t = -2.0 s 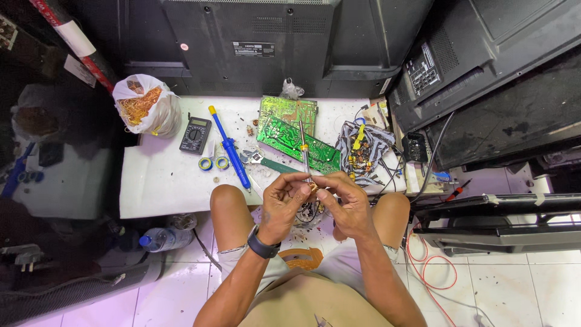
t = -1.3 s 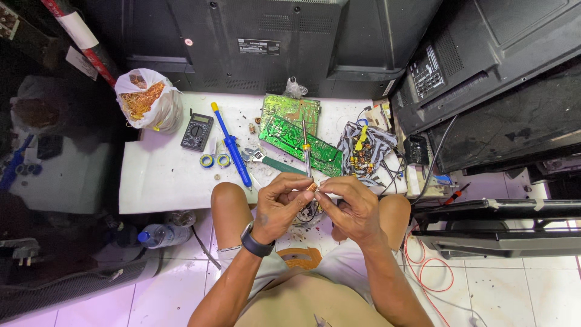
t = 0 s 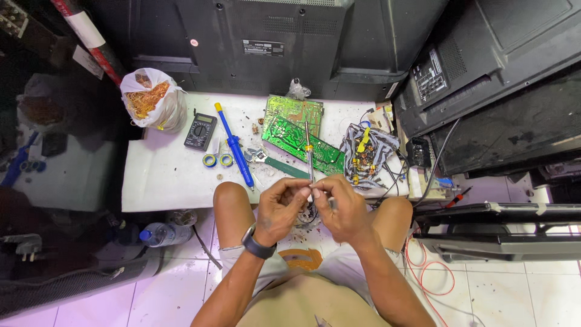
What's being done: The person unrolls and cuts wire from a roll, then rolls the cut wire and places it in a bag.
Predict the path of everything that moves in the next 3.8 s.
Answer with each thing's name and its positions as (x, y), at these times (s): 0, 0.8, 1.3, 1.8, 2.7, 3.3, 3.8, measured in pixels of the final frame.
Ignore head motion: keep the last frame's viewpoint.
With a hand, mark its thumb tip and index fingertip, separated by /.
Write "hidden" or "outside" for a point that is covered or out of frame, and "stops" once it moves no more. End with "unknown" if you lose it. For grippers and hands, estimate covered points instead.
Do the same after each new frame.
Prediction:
left hand: (308, 191)/(309, 181) (279, 181)/(285, 177) (275, 209)/(281, 204) (279, 213)/(284, 208) (225, 207)/(233, 201) (237, 210)/(244, 204) (271, 203)/(277, 198)
right hand: (318, 190)/(316, 189) (318, 208)/(317, 205) (320, 223)/(319, 220) (309, 226)/(308, 223) (316, 204)/(316, 201) (312, 199)/(311, 194) (328, 204)/(327, 199)

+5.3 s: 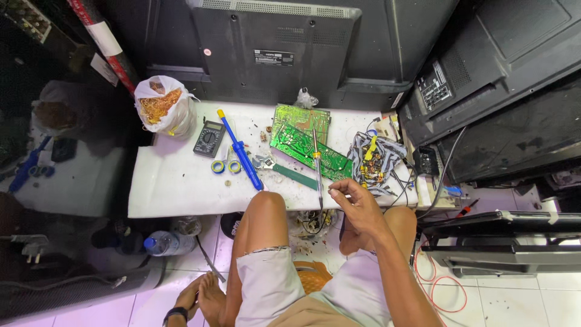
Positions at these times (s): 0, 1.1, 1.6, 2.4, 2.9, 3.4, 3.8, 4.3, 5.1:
small copper wire coil: hidden (301, 199) (313, 192) (310, 178) (310, 174) (313, 174) (313, 174) (310, 183) (310, 184)
left hand: (204, 280)/(207, 275) (296, 204)/(294, 192) (309, 201)/(306, 192) (306, 182)/(305, 178) (309, 180)/(305, 176) (312, 179)/(307, 175) (316, 179)/(310, 174) (314, 188)/(300, 162) (315, 191)/(312, 170)
right hand: (332, 191)/(330, 190) (303, 207)/(300, 189) (316, 201)/(313, 182) (310, 186)/(315, 175) (314, 178)/(317, 176) (321, 174)/(322, 171) (320, 173)/(314, 170) (316, 180)/(321, 182) (318, 185)/(319, 184)

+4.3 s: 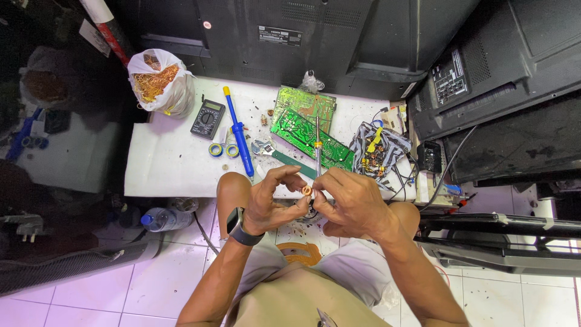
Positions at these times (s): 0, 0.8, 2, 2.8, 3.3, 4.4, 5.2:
small copper wire coil: (307, 191) (307, 191) (305, 190) (317, 200) (321, 201) (315, 201) (321, 204)
left hand: (311, 195)/(298, 168) (311, 198)/(310, 176) (307, 194)/(307, 178) (321, 209)/(320, 188) (322, 207)/(323, 188) (317, 207)/(317, 188) (325, 211)/(319, 195)
right hand: (313, 189)/(318, 190) (316, 192)/(316, 191) (315, 197)/(318, 198) (330, 204)/(334, 198) (336, 206)/(336, 204) (328, 206)/(333, 203) (326, 208)/(326, 208)

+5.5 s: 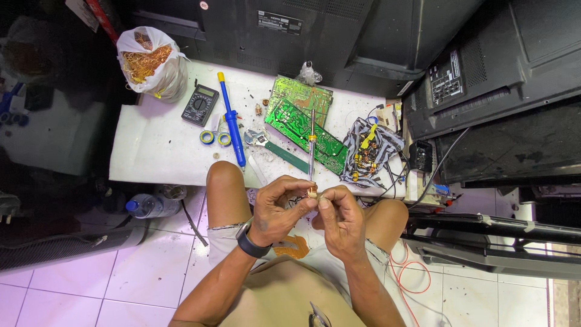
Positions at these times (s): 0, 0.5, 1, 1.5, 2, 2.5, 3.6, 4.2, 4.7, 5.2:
small copper wire coil: (312, 193) (314, 198) (320, 199) (322, 199) (323, 200) (323, 195) (320, 199) (315, 198) (317, 204) (318, 205)
left hand: (316, 200)/(312, 183) (316, 205)/(314, 189) (318, 206)/(318, 194) (316, 202)/(314, 194) (321, 207)/(315, 201) (315, 202)/(314, 198) (320, 210)/(321, 188) (319, 205)/(314, 192) stops
right hand: (326, 200)/(322, 204) (331, 198)/(329, 201) (328, 200)/(325, 192) (332, 200)/(328, 190) (332, 203)/(330, 195) (330, 200)/(332, 195) (328, 196)/(329, 191) (323, 206)/(328, 201) stops

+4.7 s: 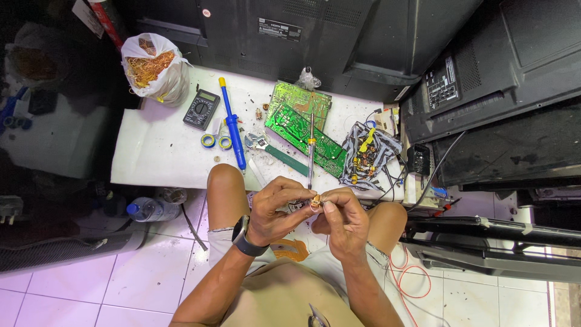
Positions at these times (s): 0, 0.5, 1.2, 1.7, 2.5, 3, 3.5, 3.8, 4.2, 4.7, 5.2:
small copper wire coil: (316, 203) (317, 203) (316, 203) (317, 198) (311, 201) (315, 204) (312, 200) (315, 203) (316, 207) (311, 204) (250, 162)
left hand: (315, 206)/(313, 195) (315, 210)/(313, 194) (315, 208)/(314, 193) (314, 201)/(313, 194) (313, 208)/(313, 193) (317, 209)/(317, 196) (313, 205)/(312, 190) (315, 208)/(316, 196) (315, 210)/(319, 203) (310, 209)/(311, 198) (253, 166)/(254, 154)
right hand: (328, 202)/(325, 203) (331, 202)/(326, 202) (324, 204)/(324, 204) (331, 204)/(327, 206) (319, 206)/(322, 201) (329, 202)/(322, 200) (338, 197)/(328, 193) (325, 203)/(321, 198) (321, 204)/(318, 200) (323, 206)/(319, 204) (335, 213)/(333, 211)

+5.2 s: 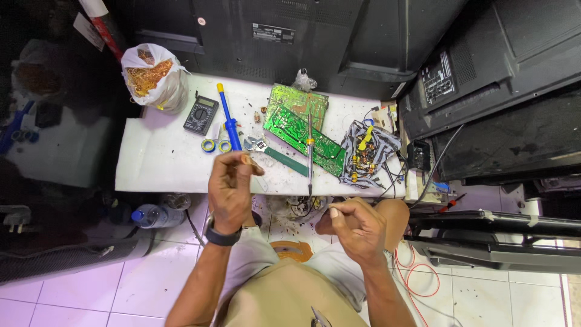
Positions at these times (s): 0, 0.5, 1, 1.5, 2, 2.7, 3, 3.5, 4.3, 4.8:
small copper wire coil: (245, 160) (293, 182) (304, 188) (310, 192) (317, 197) (313, 193) (311, 193) (314, 193) (320, 195) (320, 197)
left hand: (248, 164)/(249, 151) (292, 187)/(294, 171) (302, 193)/(304, 176) (309, 194)/(314, 185) (316, 200)/(315, 187) (313, 196)/(312, 184) (311, 195)/(311, 183) (317, 197)/(315, 185) (322, 200)/(315, 184) (322, 204)/(314, 194)
right hand: (331, 206)/(329, 204) (310, 200)/(310, 188) (312, 195)/(312, 192) (319, 197)/(318, 198) (329, 193)/(329, 192) (329, 190)/(327, 189) (324, 190)/(323, 190) (324, 191)/(323, 191) (330, 193)/(324, 197) (326, 198)/(324, 197)

